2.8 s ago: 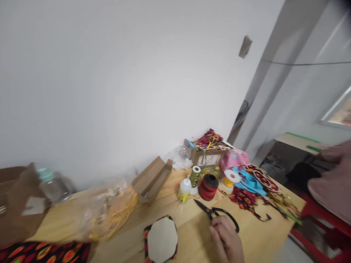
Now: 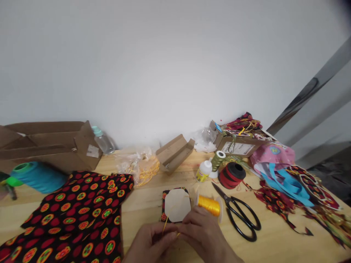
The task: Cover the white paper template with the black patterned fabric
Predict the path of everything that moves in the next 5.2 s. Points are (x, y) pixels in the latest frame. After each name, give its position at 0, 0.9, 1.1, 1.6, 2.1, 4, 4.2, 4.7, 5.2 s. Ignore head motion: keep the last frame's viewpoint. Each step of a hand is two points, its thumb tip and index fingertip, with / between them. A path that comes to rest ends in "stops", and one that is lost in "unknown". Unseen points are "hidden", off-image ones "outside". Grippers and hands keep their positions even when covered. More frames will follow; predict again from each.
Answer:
piece of yellow cord: (171, 235) (180, 235) (180, 242) (182, 231) (182, 241) (179, 242) stops
left hand: (180, 232)/(183, 230) (185, 234)/(183, 238) (189, 240)/(187, 247) (185, 228)/(183, 228) unknown
right hand: (179, 232)/(175, 231) (185, 215)/(173, 233) (179, 217)/(170, 230) (187, 235)/(181, 232) (188, 230)/(185, 240) (179, 242)/(178, 248) (182, 236)/(175, 238) (180, 236)/(178, 240) (181, 233)/(179, 241)

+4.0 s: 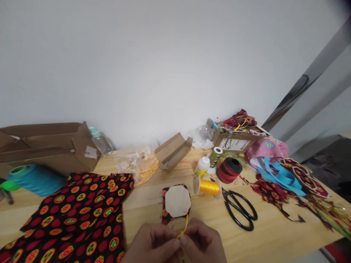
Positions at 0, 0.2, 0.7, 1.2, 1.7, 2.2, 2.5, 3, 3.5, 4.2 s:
piece of yellow cord: (180, 235) (181, 236) (180, 235) (180, 234) (182, 233) (182, 231) (183, 233) (183, 231) (186, 231) (186, 229)
right hand: (180, 234)/(180, 241) (183, 229)/(176, 232) (181, 228)/(179, 233) (182, 226)/(181, 235) (181, 224)/(182, 235) (185, 229)/(178, 230) (183, 230)/(179, 235) (181, 229)/(180, 236) (184, 222)/(185, 234) (186, 222)/(184, 232)

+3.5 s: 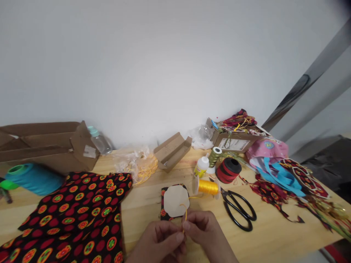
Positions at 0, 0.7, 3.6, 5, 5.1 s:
black scissors: (230, 200) (230, 200) hidden (258, 219) (258, 219)
piece of yellow cord: (184, 231) (184, 229) (176, 228) (145, 210) (161, 203)
left hand: (187, 232)/(185, 244) (185, 231)/(188, 241) (181, 228)/(178, 238) (146, 213)/(148, 216) (160, 206)/(165, 204)

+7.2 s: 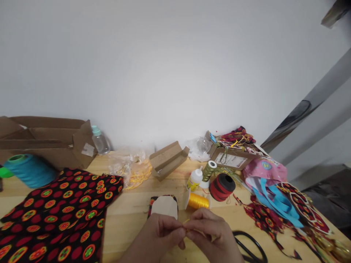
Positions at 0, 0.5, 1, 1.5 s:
left hand: (186, 231)/(188, 248) (187, 228)/(186, 241) (185, 227)/(186, 232) (189, 235)/(186, 244)
right hand: (187, 231)/(180, 227) (188, 230)/(182, 221) (186, 233)/(179, 220) (187, 230)/(181, 228)

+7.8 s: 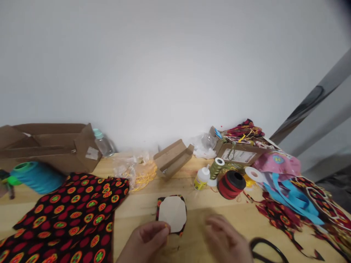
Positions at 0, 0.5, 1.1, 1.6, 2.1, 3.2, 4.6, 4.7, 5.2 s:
piece of yellow cord: (166, 226) (157, 225) (150, 209) (146, 223) (150, 237) (170, 237) (174, 216) (173, 214) (172, 220)
left hand: (169, 227)/(169, 229) (156, 221)/(160, 220) (146, 211)/(149, 208) (148, 221)/(150, 228) (150, 238)/(145, 248) (170, 241)/(172, 242) (173, 213)/(174, 221) (172, 211)/(173, 222) (172, 213)/(172, 225)
right hand: (211, 228)/(210, 221) (156, 230)/(157, 235) (154, 210)/(150, 215) (151, 226)/(146, 226) (151, 238)/(149, 242) (170, 236)/(171, 238) (175, 219)/(172, 219) stops

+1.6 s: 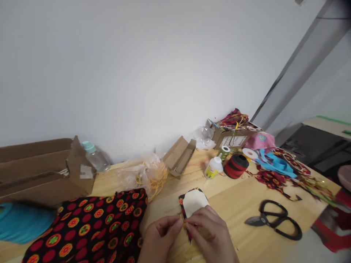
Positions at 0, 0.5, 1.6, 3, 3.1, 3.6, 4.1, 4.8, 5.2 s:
piece of yellow cord: (184, 223) (193, 232) (213, 225) (209, 206) (208, 205) (209, 210) (208, 206) (208, 203) (207, 200)
left hand: (186, 220)/(188, 226) (195, 233)/(192, 245) (215, 228)/(213, 229) (209, 203)/(209, 210) (207, 202)/(207, 212) (208, 203)/(207, 215) (209, 208)/(207, 204) (210, 203)/(211, 206) (208, 200)/(208, 208)
right hand: (189, 224)/(185, 225) (194, 233)/(194, 237) (215, 224)/(214, 226) (211, 208)/(208, 210) (210, 212)/(209, 209) (212, 209)/(211, 209) (212, 208)/(211, 209) (213, 207)/(212, 207) (211, 204)/(210, 204)

